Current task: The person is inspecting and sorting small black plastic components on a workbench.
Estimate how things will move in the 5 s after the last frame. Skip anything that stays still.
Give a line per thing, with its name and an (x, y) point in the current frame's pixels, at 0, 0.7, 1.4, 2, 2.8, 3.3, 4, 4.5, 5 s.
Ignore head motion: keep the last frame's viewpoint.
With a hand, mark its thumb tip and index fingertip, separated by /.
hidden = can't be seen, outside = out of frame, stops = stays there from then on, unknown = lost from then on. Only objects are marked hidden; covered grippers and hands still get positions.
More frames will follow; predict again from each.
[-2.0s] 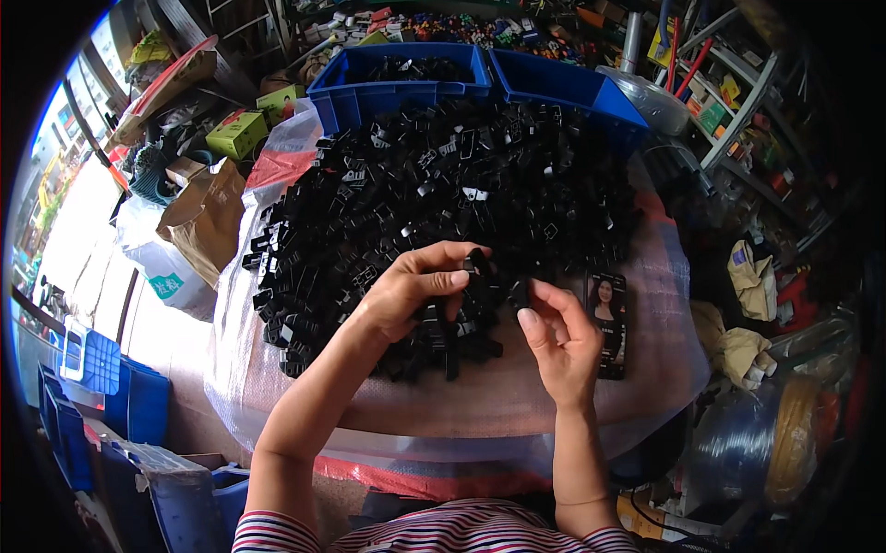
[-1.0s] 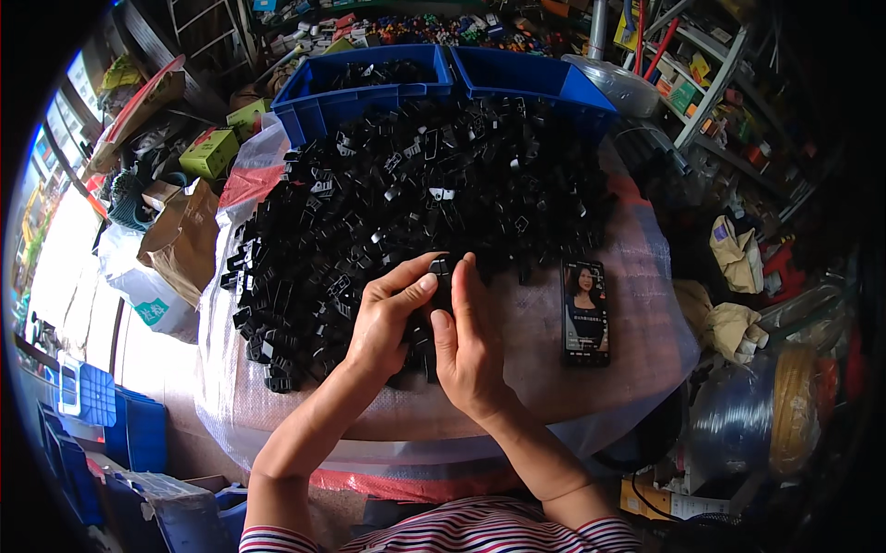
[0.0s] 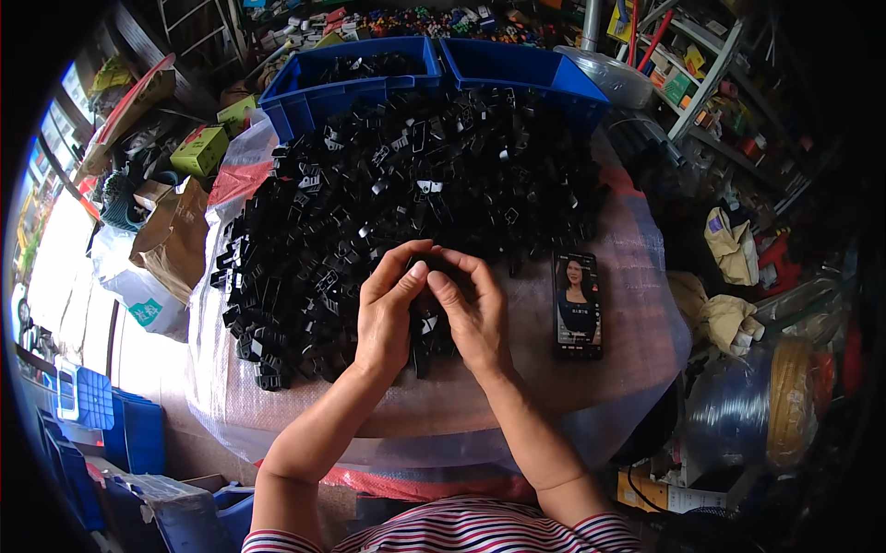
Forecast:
black plastic clip body: (432, 263) (347, 129) (300, 55) hidden hidden hidden hidden hidden hidden
left hand: (421, 263)/(431, 244) (401, 302)/(433, 292) (275, 31)/(296, 34) (469, 139)/(458, 105) (506, 199)/(502, 145) (477, 244)/(481, 196) (521, 280)/(537, 255) (480, 318)/(501, 295) (431, 139)/(421, 106)
right hand: (436, 275)/(439, 253) (406, 302)/(414, 282) (437, 313)/(437, 300) (572, 173)/(569, 171) (530, 138)/(530, 123) (529, 161)/(530, 136) (567, 307)/(571, 292) (547, 259)/(546, 240) (513, 266)/(506, 248)

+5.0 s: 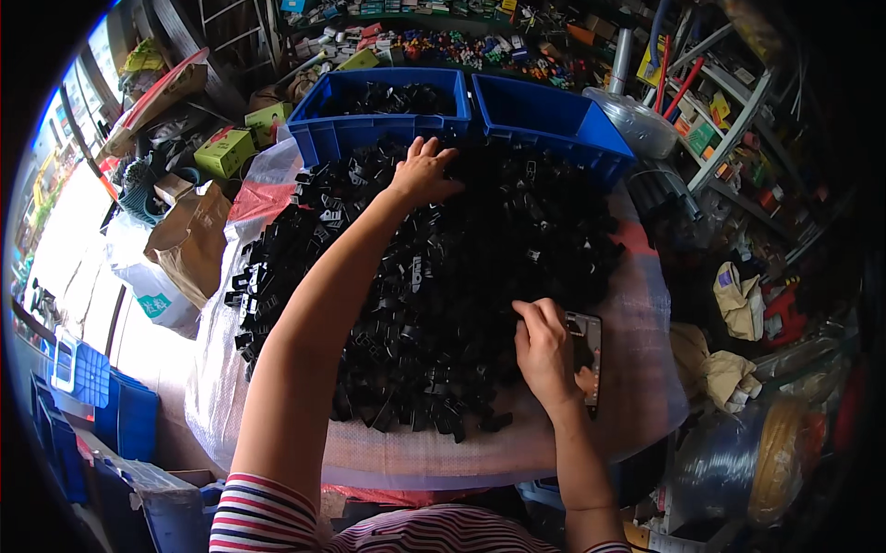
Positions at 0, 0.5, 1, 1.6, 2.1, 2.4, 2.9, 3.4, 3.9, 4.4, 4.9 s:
black plastic clip body: hidden hidden hidden hidden hidden hidden hidden (443, 312) (459, 339) stops
small black plastic cap: hidden hidden hidden hidden hidden hidden hidden (501, 334) (504, 342) (483, 341) (476, 343)
left hand: (458, 185)/(451, 150) (399, 225)/(391, 218) (471, 146)/(466, 137) (424, 167)/(425, 166) (458, 173)/(461, 162) (406, 223)/(412, 212) (419, 217)/(423, 198) (437, 326)/(440, 294) (449, 354)/(462, 326) (461, 358)/(469, 324) (463, 356)/(465, 335)
right hand: (524, 324)/(519, 306) (506, 326)/(495, 314) (481, 350)/(474, 334) (480, 339)/(477, 329) (475, 342)/(474, 335) (483, 334)/(481, 327) (484, 336)/(492, 316) (484, 340)/(498, 318) (480, 348)/(502, 326) (476, 352)/(482, 333) (471, 352)/(481, 329)

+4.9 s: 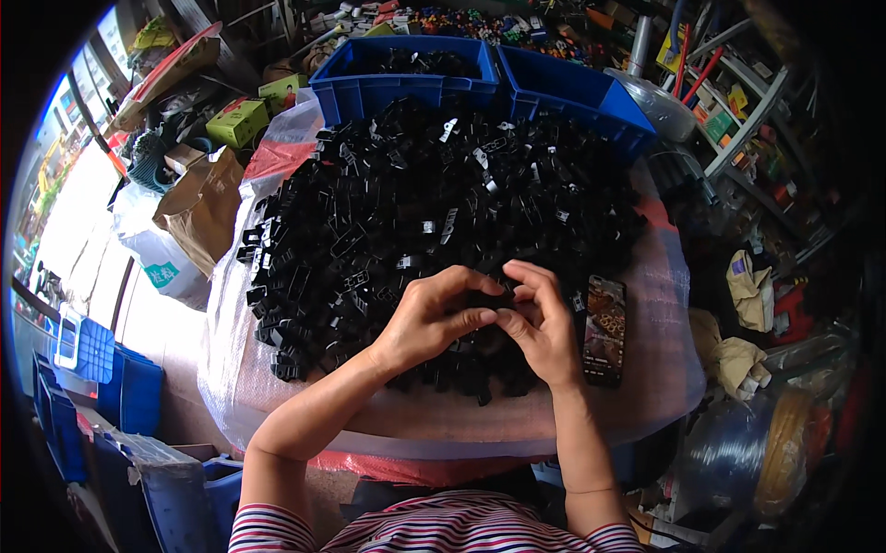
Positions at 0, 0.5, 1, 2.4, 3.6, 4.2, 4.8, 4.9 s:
black plastic clip body: hidden hidden (413, 219) (492, 364) (383, 297) (377, 161) hidden hidden
left hand: (490, 312)/(492, 291) (405, 212)/(406, 199) (415, 228)/(409, 212) (491, 374)/(502, 353) (370, 282)/(380, 263) (374, 128)/(384, 128) (398, 276)/(411, 248) (412, 289)/(418, 264)
right hand: (499, 307)/(509, 284) (577, 323)/(579, 310) (526, 388)/(534, 364) (506, 381)/(515, 372) (517, 361)/(543, 320) (530, 359)/(529, 351) (525, 362)/(527, 351) (542, 359)/(546, 348)

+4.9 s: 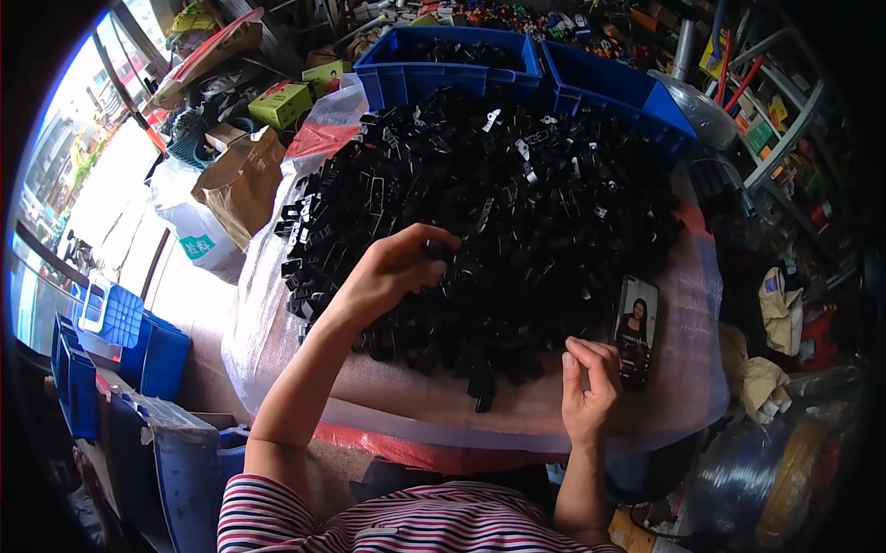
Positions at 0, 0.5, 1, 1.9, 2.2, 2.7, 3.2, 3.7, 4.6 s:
black plastic clip body: (438, 250) (484, 297) hidden hidden hidden hidden hidden hidden hidden
black plastic clip body: hidden hidden (412, 174) (522, 360) (505, 381) (397, 291) hidden hidden hidden
black plastic clip body: hidden hidden hidden hidden hidden hidden (385, 200) (510, 350) (499, 344)
small black plastic cap: hidden hidden hidden hidden hidden hidden (543, 347) (553, 354) (519, 353)
left hand: (444, 272)/(452, 248) (485, 319)/(510, 285) (413, 188)/(412, 155) (520, 332)/(535, 346) (510, 385)/(519, 364) (388, 248)/(400, 263) (394, 216)/(389, 198) (505, 370)/(521, 339) (516, 352)/(526, 321)
right hand: (568, 355)/(573, 344) (532, 373)/(539, 358) (534, 367)/(545, 337) (523, 377)/(536, 368) (518, 394)/(542, 355) (454, 351)/(463, 304) (548, 354)/(545, 332) (542, 362)/(559, 327) (495, 368)/(513, 339)

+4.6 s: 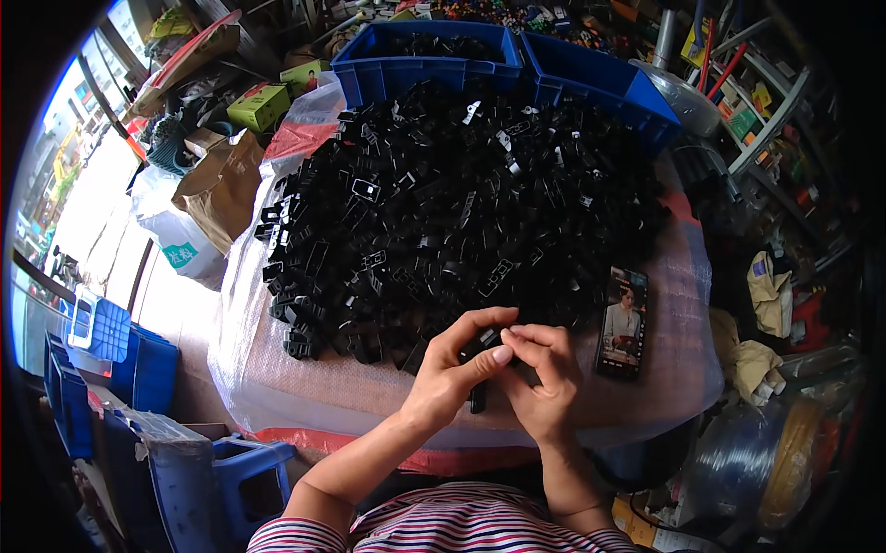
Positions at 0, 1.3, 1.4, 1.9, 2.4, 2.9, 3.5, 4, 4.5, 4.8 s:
black plastic clip body: (489, 339) (420, 287) (421, 285) hidden hidden hidden hidden hidden hidden hidden
black plastic clip body: hidden hidden hidden (482, 330) (481, 341) (483, 352) (420, 35) hidden hidden hidden
black plastic clip body: hidden hidden hidden hidden hidden hidden hidden hidden (452, 299) (476, 329)
left hand: (507, 346)/(515, 314) (438, 302)/(434, 285) (436, 297)/(436, 276) (485, 348)/(491, 321) (479, 357)/(488, 325) (485, 366)/(477, 339) outside (352, 217)/(357, 189) (480, 299)/(459, 303) (481, 316)/(486, 319)
right hand: (486, 363)/(502, 333) (518, 358)/(524, 347) (515, 361)/(517, 346) (522, 352)/(536, 332) (510, 356)/(521, 340) (496, 363)/(502, 325) (523, 330)/(528, 317) (583, 339)/(586, 326) (529, 339)/(530, 318) (530, 352)/(537, 332)

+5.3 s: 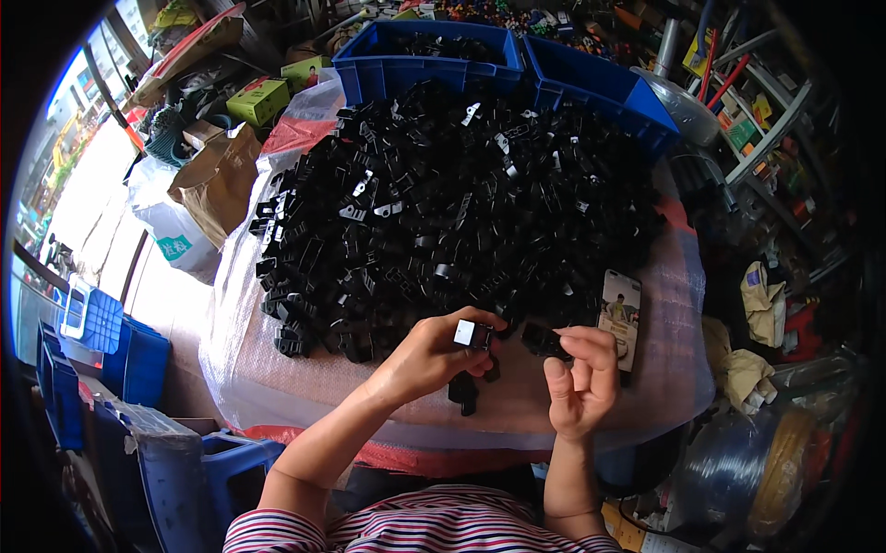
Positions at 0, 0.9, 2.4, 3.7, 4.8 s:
black plastic clip body: (473, 335) (483, 351) (435, 302) hidden hidden
small black plastic cap: (545, 341) (501, 352) hidden hidden hidden
black plastic clip body: hidden hidden (474, 278) (460, 345) hidden
small black plastic cap: hidden hidden (534, 316) (481, 347) hidden
left hand: (484, 354)/(500, 323) (491, 372)/(491, 340) (456, 277)/(482, 257) (475, 355)/(477, 328) (493, 335)/(490, 301)
right hand: (542, 361)/(564, 342) (501, 360)/(506, 345) (520, 332)/(540, 293) (481, 360)/(486, 340) (498, 332)/(516, 307)

